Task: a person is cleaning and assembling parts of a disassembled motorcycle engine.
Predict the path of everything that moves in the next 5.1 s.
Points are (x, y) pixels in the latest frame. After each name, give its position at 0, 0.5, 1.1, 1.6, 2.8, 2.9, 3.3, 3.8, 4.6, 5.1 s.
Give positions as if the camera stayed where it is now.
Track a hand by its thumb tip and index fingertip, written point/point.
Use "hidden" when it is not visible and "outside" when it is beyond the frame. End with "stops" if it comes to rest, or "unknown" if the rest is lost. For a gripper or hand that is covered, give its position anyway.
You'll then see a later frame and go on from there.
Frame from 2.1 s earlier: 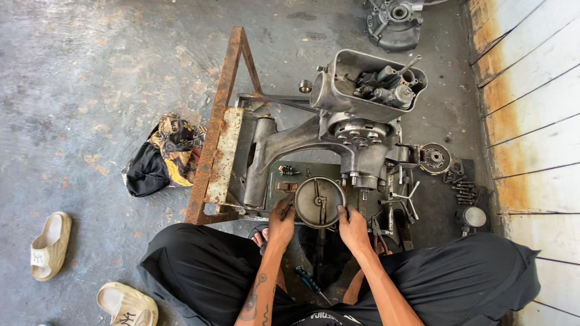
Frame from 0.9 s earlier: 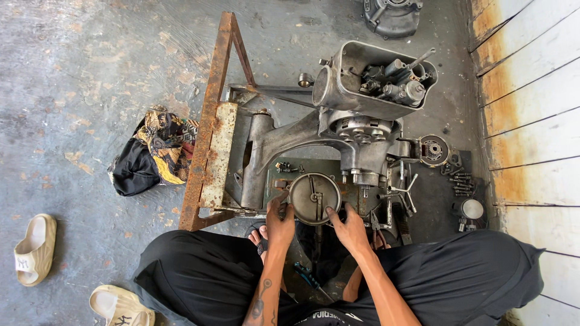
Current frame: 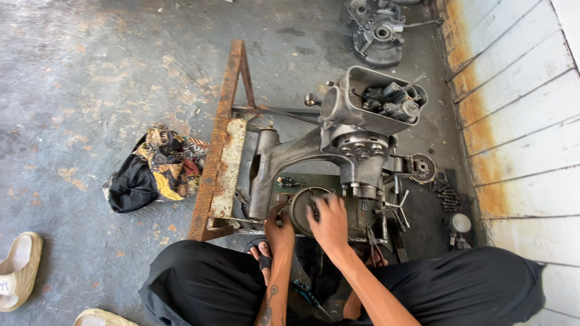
round metal clutch cover: (311, 210) (319, 209) (330, 211) stops
small brass plunger: hidden hidden (332, 219) (369, 266) (358, 259) (361, 259) (362, 248) (365, 252) (377, 265) (383, 273)
black rag: (315, 267) (315, 267) (315, 267) (315, 267) (342, 277) (338, 276) (333, 276) (358, 282) (383, 274) (381, 276)
left hand: (283, 214)/(287, 205) (278, 208)/(281, 201) (328, 217)/(332, 219) (368, 267)/(369, 266) (359, 261)/(360, 258) (364, 263)/(362, 258) (365, 251)/(365, 246) (367, 252)/(367, 249) (375, 267)/(378, 259) (383, 269)/(380, 271)
right hand: (307, 210)/(311, 199) (280, 185)/(286, 189) (333, 224)/(335, 215) (365, 276)/(370, 269) (351, 279)/(357, 282) (346, 271)/(354, 273) (339, 272)/(345, 263) (374, 265)/(367, 276) (388, 273)/(383, 263) (372, 274)/(364, 276)

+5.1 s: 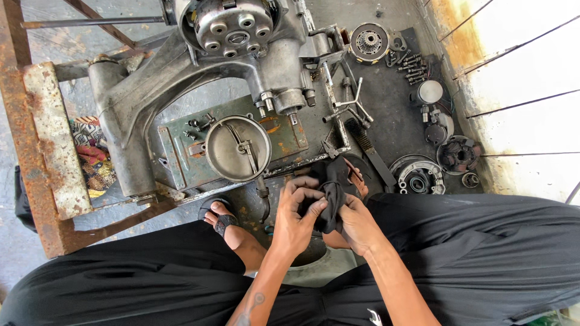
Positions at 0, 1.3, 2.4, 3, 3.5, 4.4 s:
small brass plunger: (324, 199) (275, 186) hidden hidden hidden hidden
black rag: (333, 197) (297, 198) (291, 189) stops
blue-handled screwdriver: hidden hidden (328, 226) (316, 205) (332, 184) (314, 139)
left hand: (322, 195)/(322, 196) (271, 187)/(273, 183) (316, 196)/(320, 210) (299, 193)/(305, 203) (300, 193)/(300, 200) (317, 206)/(312, 209)
right hand: (326, 198)/(320, 203) (308, 238)/(316, 237) (334, 187)/(351, 201) (314, 183)/(320, 184) (326, 184)/(331, 192) (312, 147)/(320, 143)

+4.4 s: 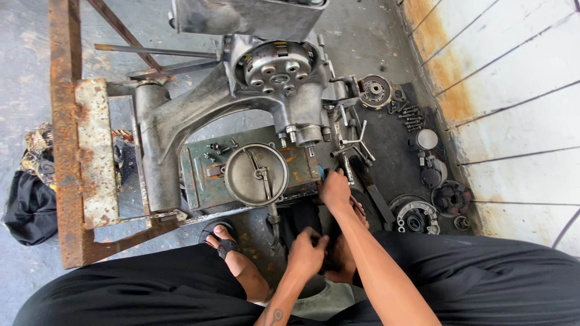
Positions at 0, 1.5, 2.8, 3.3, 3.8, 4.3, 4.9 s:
wooden-handled tool: hidden hidden (351, 183) (330, 163) stops
red-handled pliers: (357, 208) (357, 208) (357, 208) (344, 214) (334, 219) (326, 223) (320, 246)
left hand: (326, 238)/(321, 241) (319, 230)/(313, 236) (321, 233)/(324, 228) (319, 234)/(320, 230) (318, 231)/(318, 224) (316, 229)/(316, 224) (313, 221)/(315, 213)
right hand: (319, 181)/(327, 177) (325, 207)/(325, 204) (348, 186)/(353, 196) (329, 171)/(342, 171) (333, 196)/(341, 179) (319, 223)/(341, 207) (332, 221)/(331, 219)

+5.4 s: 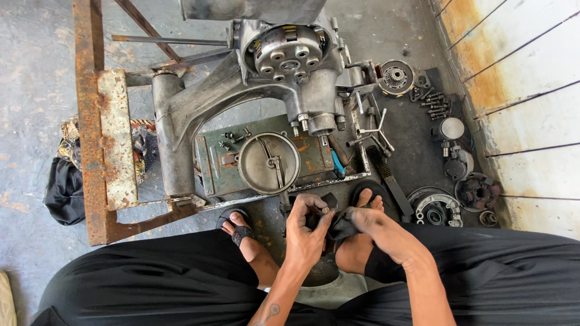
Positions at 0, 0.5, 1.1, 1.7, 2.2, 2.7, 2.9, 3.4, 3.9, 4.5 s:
small brass plunger: (325, 210) (312, 204) (303, 113) (270, 108) (276, 103) stops
black rag: (341, 225) (343, 231) (328, 179) (319, 152) (304, 156) stops
left hand: (331, 208)/(324, 206) (317, 209)/(317, 196) (311, 123)/(303, 111) (278, 112)/(271, 103) (275, 115)/(275, 89) (278, 118)/(281, 96) (276, 118)/(280, 100) (271, 113)/(283, 92) (273, 112)/(288, 100) (271, 111)/(283, 94)
right hand: (349, 213)/(342, 215) (352, 224)/(347, 217) (338, 125)/(332, 118) (318, 118)/(320, 115) (297, 121)/(299, 112) (297, 113)/(298, 111) (294, 116)/(292, 111) (297, 123)/(300, 109) (298, 119)/(296, 110) (290, 126)/(293, 113)

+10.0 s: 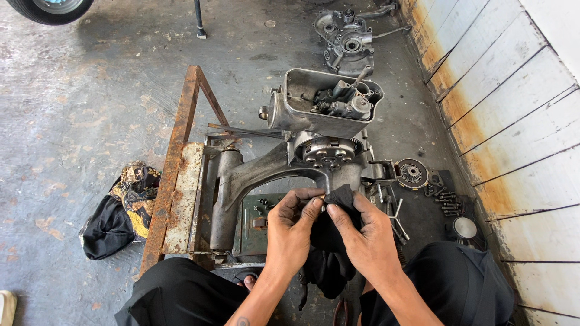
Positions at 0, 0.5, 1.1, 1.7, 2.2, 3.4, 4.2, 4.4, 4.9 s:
small brass plunger: (323, 197) (323, 199) (323, 196) (332, 205) (336, 208) (329, 204) (331, 203) (321, 195) (321, 195)
left hand: (319, 200)/(325, 194) (321, 201)/(326, 195) (322, 201)/(326, 189) (330, 210)/(331, 197) (334, 213)/(339, 197) (328, 211)/(332, 195) (331, 207)/(331, 195) (322, 203)/(322, 190) (322, 201)/(326, 183)
right hand: (333, 208)/(329, 202) (332, 209)/(328, 206) (355, 201)/(340, 197) (343, 207)/(334, 201) (344, 208)/(327, 204) (339, 206)/(342, 228) (346, 204)/(332, 200) (358, 208)/(337, 187) (333, 212)/(335, 198)

